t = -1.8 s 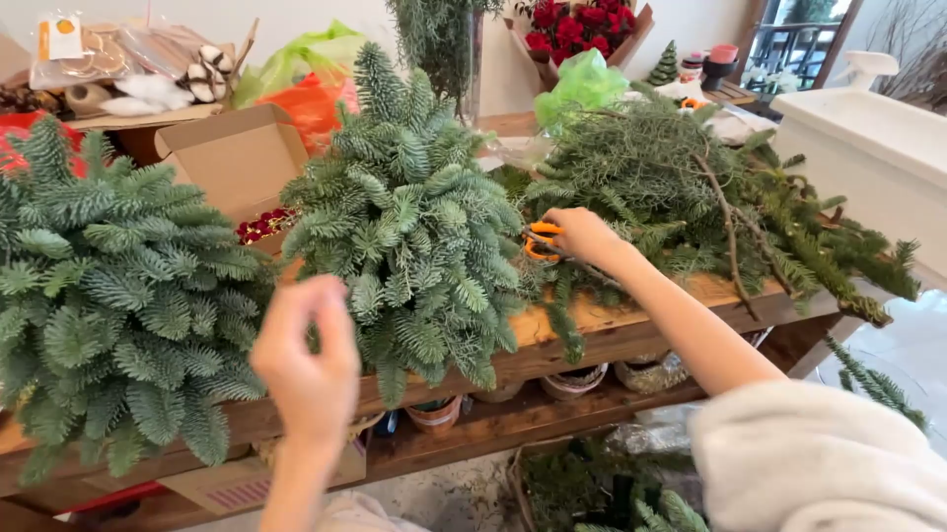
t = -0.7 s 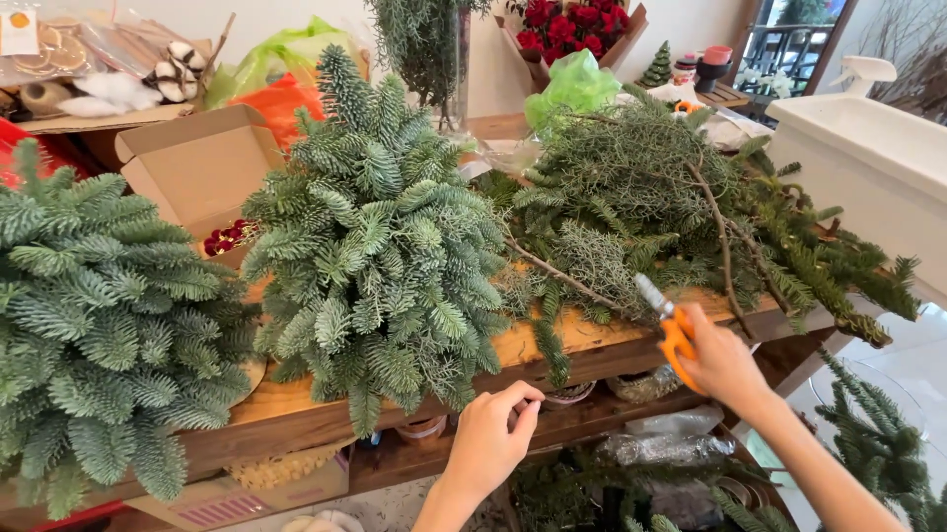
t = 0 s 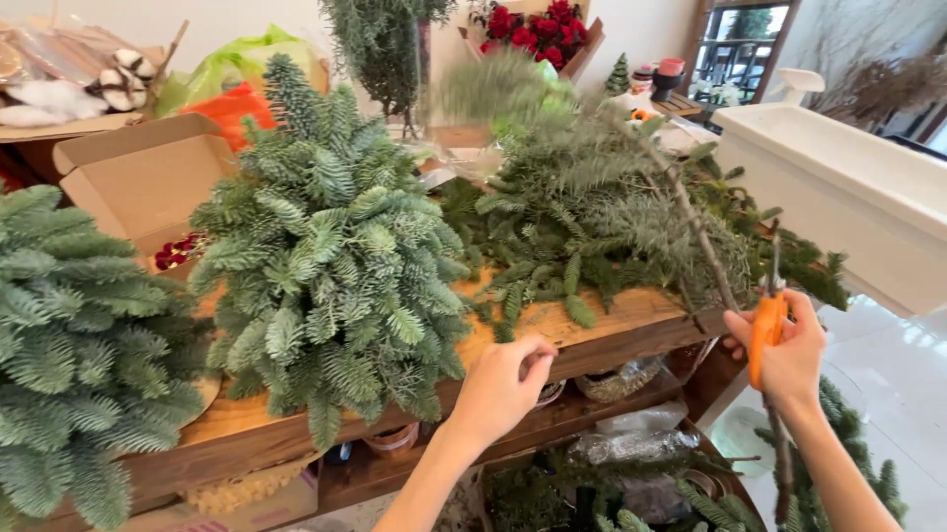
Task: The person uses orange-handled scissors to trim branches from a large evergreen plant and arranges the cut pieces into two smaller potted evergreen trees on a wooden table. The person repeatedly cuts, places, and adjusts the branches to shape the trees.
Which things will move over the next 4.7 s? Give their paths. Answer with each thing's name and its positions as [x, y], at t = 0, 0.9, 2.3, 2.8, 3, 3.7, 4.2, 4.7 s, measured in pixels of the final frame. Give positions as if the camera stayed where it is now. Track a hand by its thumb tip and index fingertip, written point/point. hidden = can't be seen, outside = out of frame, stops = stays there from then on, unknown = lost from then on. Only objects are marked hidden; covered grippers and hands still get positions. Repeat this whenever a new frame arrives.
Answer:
orange-handled scissors: [768, 318] [618, 308] [578, 297] [584, 327] [588, 335] [622, 286] [587, 365] [700, 393]
long feathery cypress branch: [651, 185] [604, 181] [536, 229] [548, 231] [552, 234] [545, 254] [552, 245] [615, 219]
left hand: [549, 357]/[559, 358] [585, 201]/[576, 240] [527, 248]/[524, 237] [553, 282]/[560, 269] [561, 294]/[564, 274] [529, 275]/[526, 265] [540, 288]/[539, 278] [515, 226]/[516, 222]
right hand: [729, 316]/[759, 300] [594, 295]/[598, 291] [544, 308]/[557, 288] [583, 342]/[580, 316] [585, 344]/[589, 328] [629, 308]/[619, 269] [559, 376]/[577, 354] [683, 401]/[680, 367]

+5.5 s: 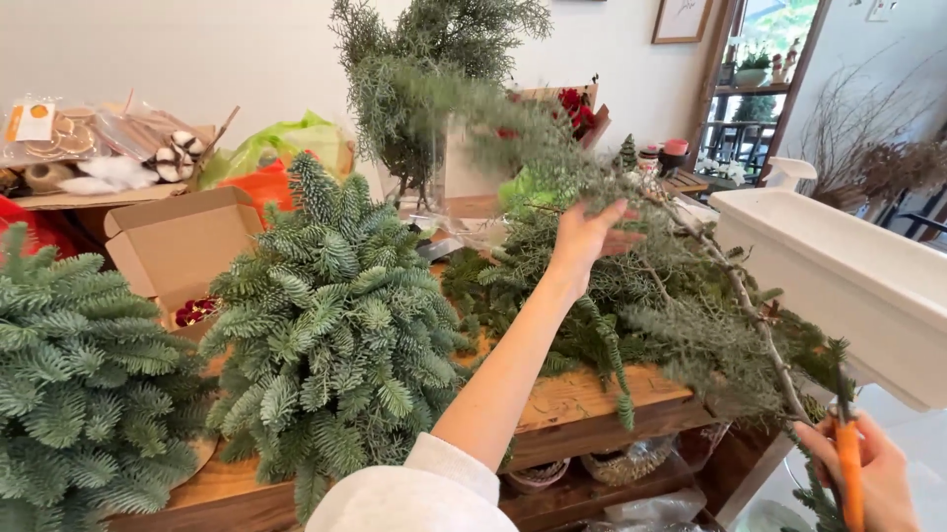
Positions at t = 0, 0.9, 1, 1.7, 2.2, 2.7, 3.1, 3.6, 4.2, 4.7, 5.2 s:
orange-handled scissors: [848, 451] [869, 435] [868, 436] [855, 445] [858, 463] [891, 388] [786, 277] [560, 265] [535, 271] [536, 266] [540, 275]
long feathery cypress branch: [673, 229] [689, 249] [688, 252] [674, 277] [666, 295] [673, 258] [627, 241] [644, 251] [629, 247] [625, 246] [605, 265]
left hand: [624, 203]/[622, 195] [585, 234]/[584, 232] [592, 241]/[586, 240] [535, 255]/[540, 234] [512, 248]/[514, 238] [500, 212]/[508, 204] [474, 204]/[472, 207] [471, 226]/[472, 230] [477, 226]/[475, 232] [475, 228]/[476, 232] [488, 218]/[493, 226]
right hand: [795, 428]/[823, 443] [836, 409]/[859, 410] [835, 410]/[858, 410] [825, 423]/[846, 421] [824, 440]/[859, 435] [880, 397]/[887, 375] [786, 277]/[785, 257] [526, 253]/[531, 267] [512, 225]/[509, 273] [510, 220]/[512, 269] [503, 263]/[519, 281]

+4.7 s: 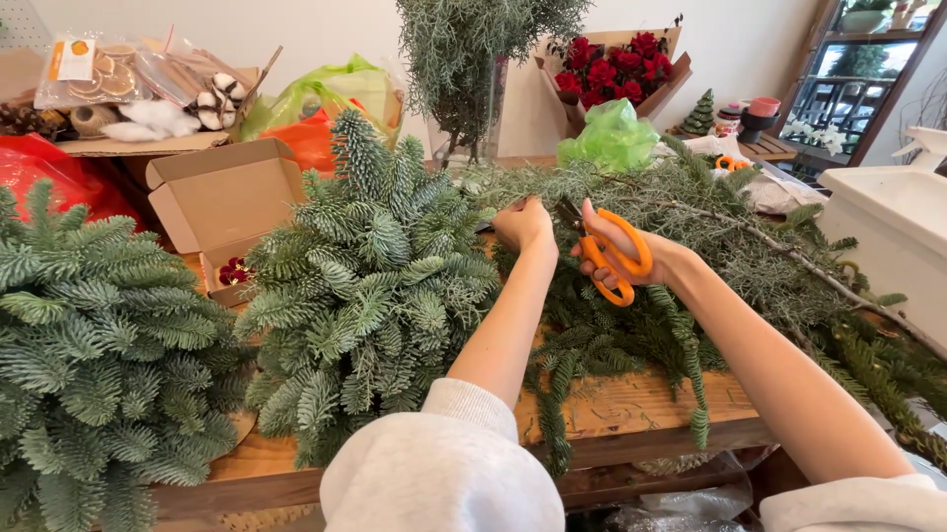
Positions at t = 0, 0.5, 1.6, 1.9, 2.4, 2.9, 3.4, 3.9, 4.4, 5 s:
orange-handled scissors: [607, 251] [607, 260] [581, 531] [586, 367] outside outside [601, 343] [557, 361] [567, 383] [567, 383]
long feathery cypress branch: [710, 229] [546, 371] stops
small cypress sprig: [503, 189] [504, 184] outside outside outside outside outside outside outside outside
left hand: [535, 198]/[535, 204] [556, 192]/[560, 201] outside outside outside outside outside outside outside outside
right hand: [583, 196]/[578, 253] [566, 243]/[581, 263] [540, 491]/[571, 490] [551, 351]/[582, 359] outside outside [577, 340]/[611, 351] [543, 350]/[572, 348] [379, 530]/outside outside

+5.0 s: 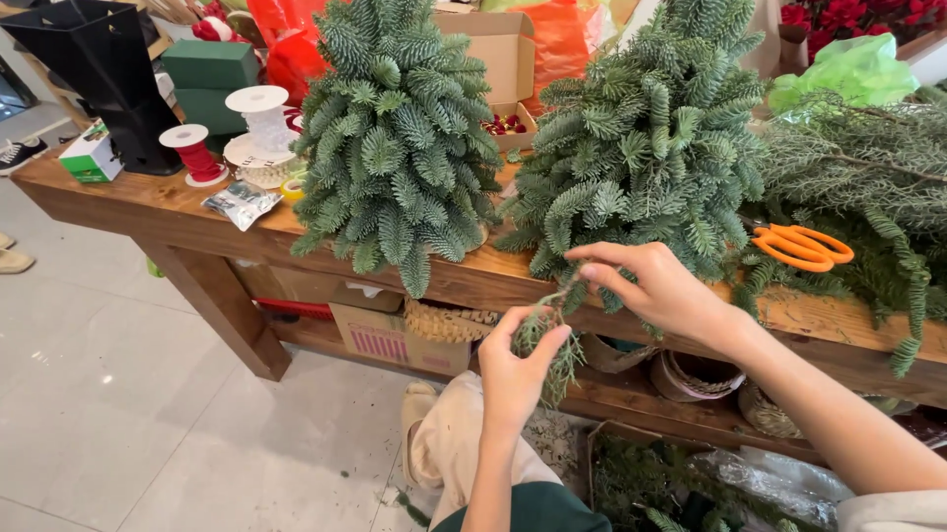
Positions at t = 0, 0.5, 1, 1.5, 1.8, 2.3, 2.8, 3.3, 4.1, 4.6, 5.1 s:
small cypress sprig: [550, 337] [532, 348] [558, 273] [566, 232] [581, 249] [553, 237] [554, 235] [559, 242] [548, 221] [554, 229] [515, 218]
left hand: [570, 324]/[553, 309] [533, 318]/[525, 311] [574, 227]/[570, 225] [586, 195]/[585, 183] [582, 204]/[577, 169] [573, 194]/[573, 176] [569, 185]/[566, 163] [566, 184]/[530, 164] [571, 219]/[562, 223] [566, 214]/[566, 209] [525, 224]/[525, 220]
right hand: [585, 269]/[570, 269] [629, 196]/[585, 160] [661, 154]/[621, 123] [664, 160]/[621, 135] [669, 295]/[627, 286] [576, 258]/[590, 196] [590, 294]/[586, 256] [658, 354]/[647, 342] [583, 222]/[570, 198] [600, 155]/[608, 143] [596, 158]/[598, 147]

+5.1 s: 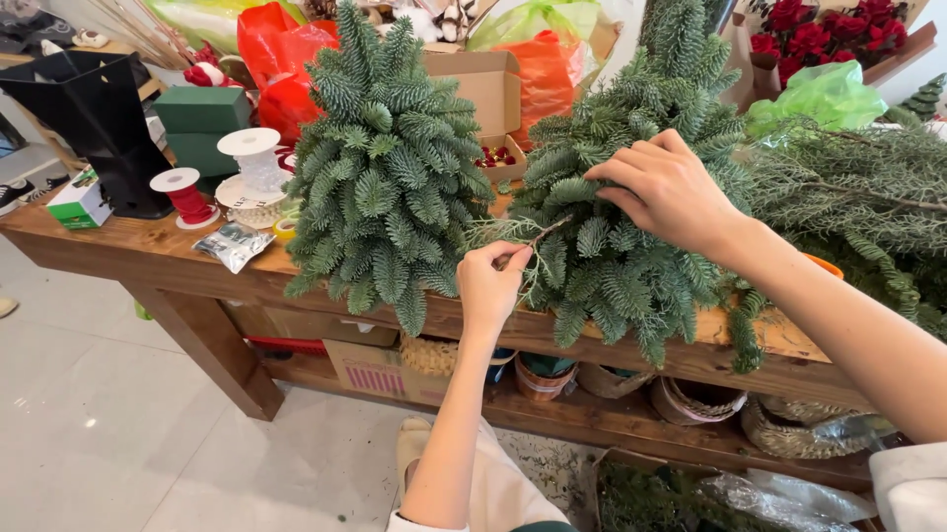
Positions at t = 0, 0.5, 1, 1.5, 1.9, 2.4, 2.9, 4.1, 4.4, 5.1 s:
orange-handled scissors: [826, 267] [826, 267] [832, 265] [937, 357] [917, 366] [926, 357] [935, 367] [754, 260] stops
small cypress sprig: [518, 248] [541, 321] [631, 339] [775, 302] [810, 287] [798, 289] [803, 303] [507, 309] [559, 243] hidden
left hand: [529, 254]/[528, 250] [561, 326]/[564, 323] [650, 346]/[652, 346] [770, 309]/[761, 333] [790, 306]/[797, 325] [789, 291]/[786, 295] [809, 302]/[810, 305] [513, 288]/[516, 285] [556, 228]/[564, 233] [574, 240]/[564, 233]
right hand: [597, 190]/[599, 179] [835, 254]/[820, 228] [830, 272]/[840, 239] [902, 369]/[908, 327] [889, 372]/[896, 333] [885, 344]/[882, 351] [888, 348]/[902, 380] [590, 212]/[589, 176] [592, 197]/[593, 153] [806, 125]/[768, 127]

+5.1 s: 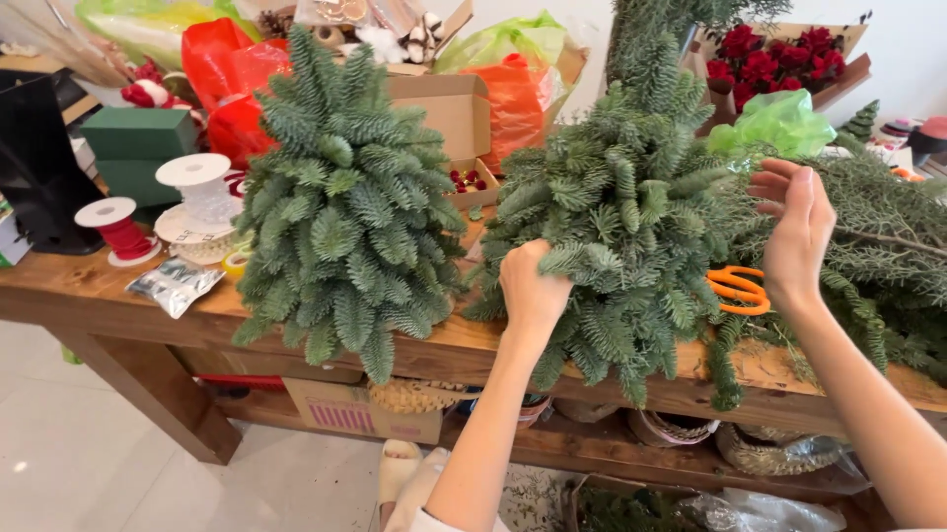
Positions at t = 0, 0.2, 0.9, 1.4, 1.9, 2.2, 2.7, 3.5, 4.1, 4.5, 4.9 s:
small cypress sprig: hidden hidden hidden hidden hidden [514, 298] [534, 310] [546, 303] hidden hidden hidden
left hand: [556, 280]/[546, 276] [554, 277]/[547, 275] [543, 265]/[542, 279] [545, 270]/[541, 270] [547, 267]/[547, 271] [475, 277]/[481, 261] [536, 300]/[526, 284] [534, 321]/[539, 303] [563, 287]/[548, 271] [504, 244]/[525, 260] [499, 246]/[516, 265]
right hand: [798, 169]/[754, 167] [764, 185]/[718, 188] [720, 186]/[707, 194] [705, 195]/[703, 201] [706, 194]/[707, 196] [756, 234]/[749, 224] [572, 310]/[560, 273] [598, 293]/[586, 248] [557, 301]/[557, 282] [565, 303]/[568, 305] [572, 313]/[577, 315]

